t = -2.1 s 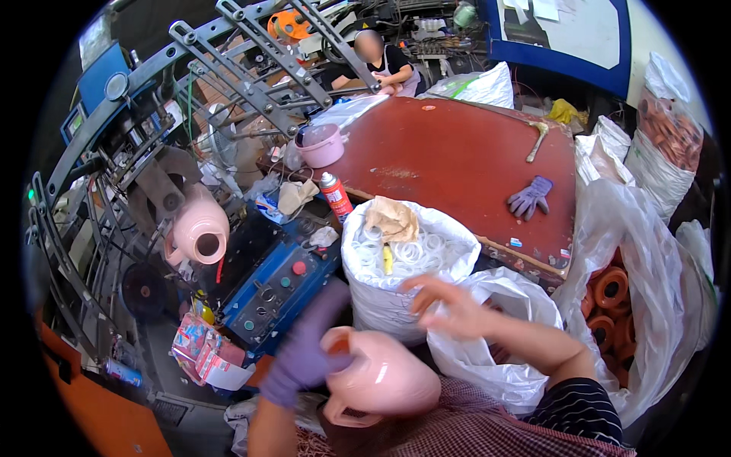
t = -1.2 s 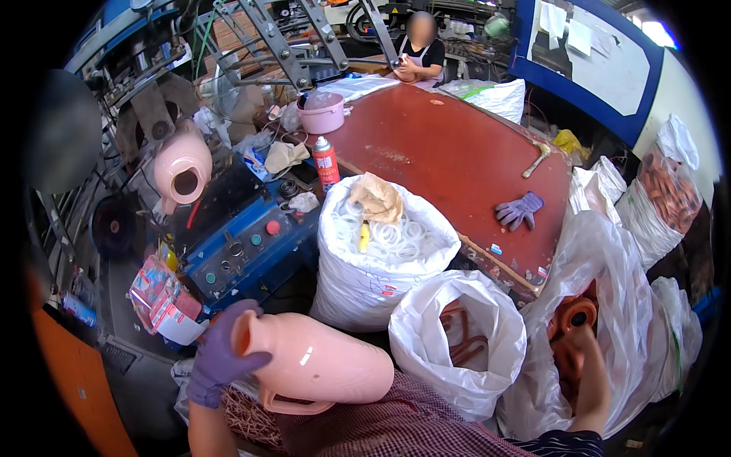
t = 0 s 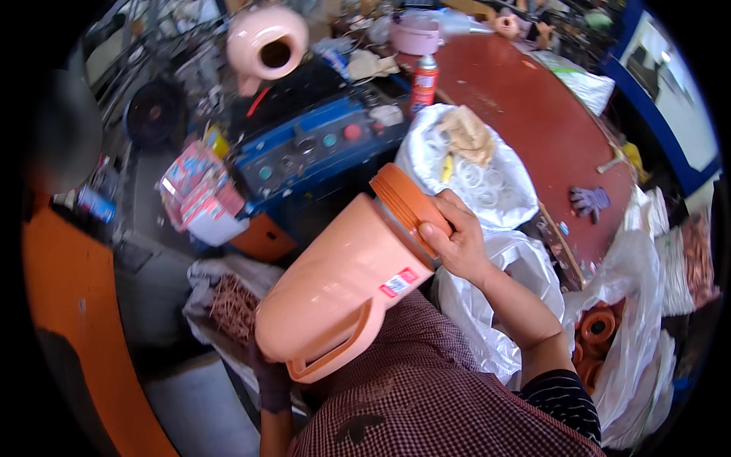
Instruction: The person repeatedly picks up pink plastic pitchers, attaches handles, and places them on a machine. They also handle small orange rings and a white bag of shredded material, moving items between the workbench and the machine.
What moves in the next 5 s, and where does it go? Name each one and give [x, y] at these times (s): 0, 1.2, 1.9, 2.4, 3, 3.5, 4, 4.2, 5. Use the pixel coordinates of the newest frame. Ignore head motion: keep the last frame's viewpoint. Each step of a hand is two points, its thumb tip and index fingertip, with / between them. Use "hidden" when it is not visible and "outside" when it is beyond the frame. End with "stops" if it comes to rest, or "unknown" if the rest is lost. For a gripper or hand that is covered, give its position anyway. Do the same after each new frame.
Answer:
pink plastic pitcher: [340, 288] [337, 314] [334, 308] [384, 336] [349, 363] [299, 335] [317, 336] [333, 334] [379, 318]
orange round base cap: [411, 206] [449, 298] [444, 305] hidden hidden hidden hidden hidden hidden
orange U-shaped handle: hidden [511, 300] [511, 296] [448, 297] [432, 349] [299, 88] [300, 190] [285, 214] [323, 205]
left hand: [259, 341]/[264, 321] [214, 300]/[211, 282] [242, 294]/[218, 252] [383, 370]/[379, 321] [364, 393]/[349, 342] [300, 346]/[219, 308] [325, 360]/[258, 322] [363, 366]/[303, 314] [307, 284]/[322, 271]
right hand: [425, 234]/[423, 212] [518, 275]/[512, 274] [517, 279]/[515, 277] [395, 282]/[427, 297] [418, 331]/[345, 346] [356, 146]/[373, 177] [341, 223]/[336, 249] [335, 239]/[323, 249] [400, 222]/[386, 246]

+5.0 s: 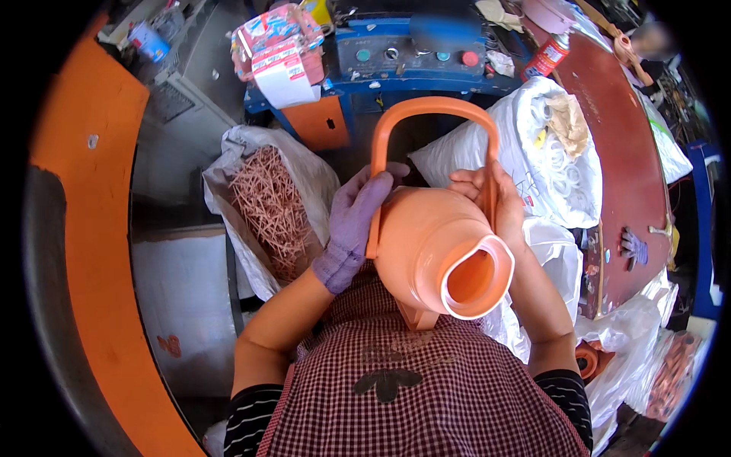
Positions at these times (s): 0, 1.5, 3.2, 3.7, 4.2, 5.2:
pink plastic pitcher: [432, 249] [630, 60] stops
left hand: [383, 180]/[400, 174] [341, 213]/[343, 206] [219, 328]/[216, 333] [227, 335]/[221, 340] [229, 348]/[222, 354] [229, 376]/[230, 396]
right hand: [497, 163]/[473, 179] [564, 87]/[569, 75] unknown

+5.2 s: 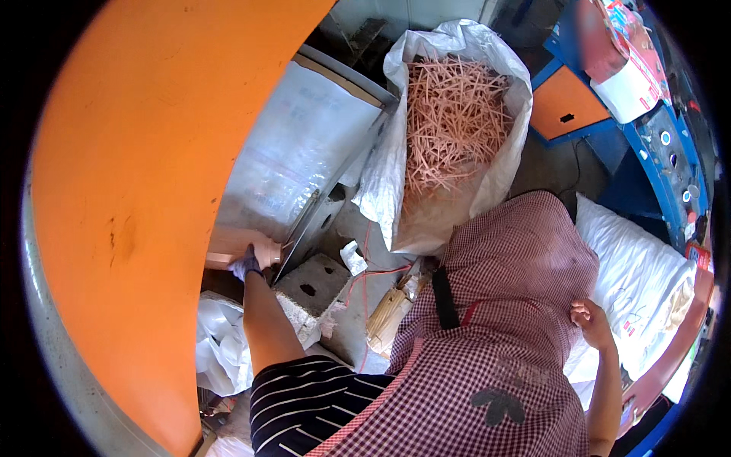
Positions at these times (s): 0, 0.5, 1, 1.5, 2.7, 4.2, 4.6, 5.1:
pink plastic pitcher: [238, 248] [273, 185] [473, 147] [458, 144] [586, 252] [586, 248] [581, 246] [587, 252]
thin pink plastic sprue: hidden [311, 187] [363, 293] [367, 304] [485, 230] [508, 262] [560, 286] [617, 314]
left hand: [253, 244]/[237, 264] [261, 215]/[258, 208] [446, 199]/[476, 188] [428, 195]/[445, 172] [554, 265]/[573, 247] [542, 272]/[568, 258] [526, 258]/[550, 239] [529, 142]/[532, 117]
right hand: [575, 317]/[574, 307] [571, 288]/[569, 279] [570, 299]/[568, 290] [573, 288]/[569, 277] [635, 79]/[637, 65] [603, 257]/[604, 260] [620, 261]/[605, 252] [571, 353]/[580, 329]

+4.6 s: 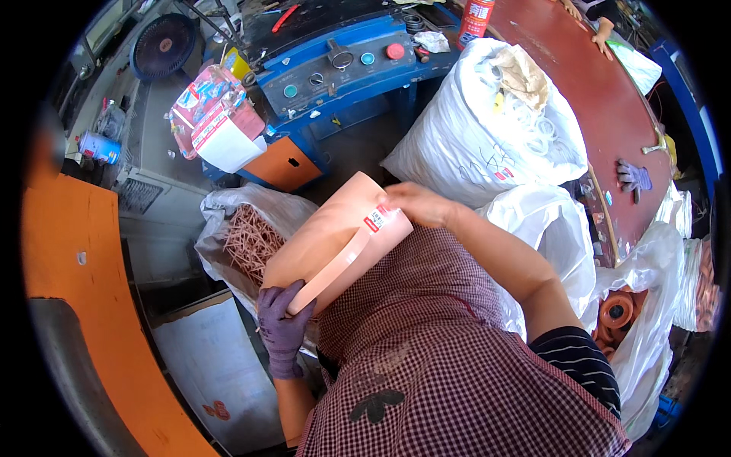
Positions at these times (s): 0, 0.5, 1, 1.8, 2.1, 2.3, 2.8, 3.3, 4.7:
pink plastic pitcher: outside outside outside outside hidden hidden hidden hidden [488, 239]
pink plastic pitcher: [337, 243] [306, 266] [328, 319] [183, 283] [172, 273] [308, 229] [321, 238] [335, 235] outside
white plastic ring: hidden hidden hidden hidden hidden [542, 122] [366, 238] [383, 236] hidden
thin pink plastic sprue: [271, 329] [287, 307] [315, 271] hidden hidden hidden hidden hidden hidden
left hand: [308, 306]/[297, 285] [210, 293]/[216, 265] [323, 355]/[295, 211] [148, 308]/[83, 311] [174, 289]/[76, 298] [343, 233]/[272, 174] [397, 255]/[344, 190] [406, 255]/[359, 184] outside
right hand: [379, 195]/[373, 205] [392, 316]/[382, 293] [343, 343]/[313, 327] [507, 120]/[515, 119] [523, 119]/[529, 123] [533, 123]/[536, 121] [376, 260]/[356, 251] [404, 261]/[389, 257] [505, 205]/[518, 163]

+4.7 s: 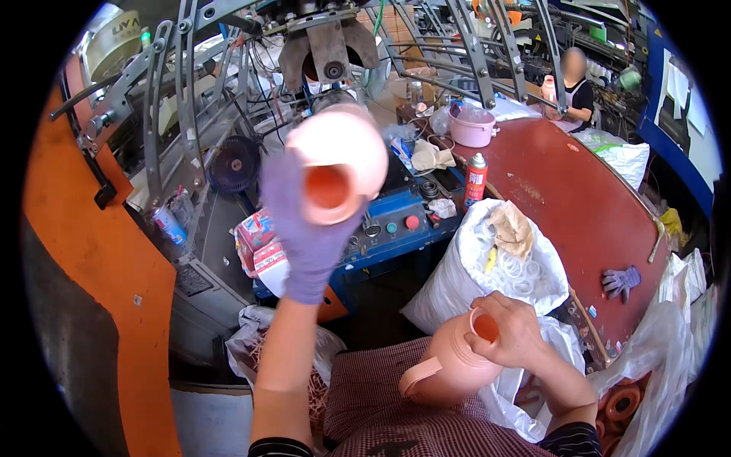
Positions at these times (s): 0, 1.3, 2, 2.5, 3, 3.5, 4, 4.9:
pink plastic pitcher: [459, 360] [465, 349] [479, 338] [476, 338] [468, 339] [467, 339] [484, 362] [431, 363]
pink plastic pitcher: [337, 158] [343, 127] [345, 125] [344, 126] [344, 126] [344, 128] stops
left hand: [353, 205]/[293, 162] [347, 170]/[360, 137] [346, 167]/[355, 138] [341, 168]/[354, 140] [340, 174]/[360, 140] [339, 166]/[356, 140] [431, 327]/[441, 265] [378, 350]/[376, 299]
right hand: [470, 337]/[480, 308] [468, 331]/[479, 301] [465, 320]/[476, 296] [476, 326]/[489, 293] [474, 323]/[487, 290] [466, 327]/[481, 295] [487, 343]/[501, 296] [615, 413]/[629, 399]

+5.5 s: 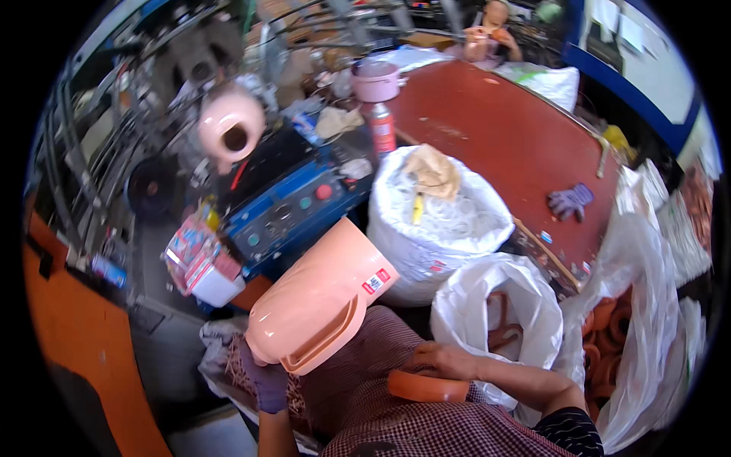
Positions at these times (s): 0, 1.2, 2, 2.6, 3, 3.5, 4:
pink plastic pitcher: [320, 297] [322, 325] [351, 332] [316, 350] [300, 372] [311, 367] [363, 358]
orange round base cap: [427, 386] [391, 239] [429, 335] hidden hidden hidden hidden
orange U-shaped handle: hidden hidden [487, 324] [480, 277] [306, 243] [304, 245] [313, 254]
left hand: [242, 344]/[255, 326] [225, 379]/[229, 356] [298, 333]/[253, 280] [273, 364]/[220, 316] [305, 392]/[226, 348] [321, 391]/[248, 349] [310, 333]/[307, 316]
right hand: [422, 373]/[409, 360] [397, 253]/[390, 258] [484, 297]/[484, 304] [481, 312]/[488, 304] [336, 298]/[340, 309] [340, 308]/[341, 317] [383, 292]/[384, 300]

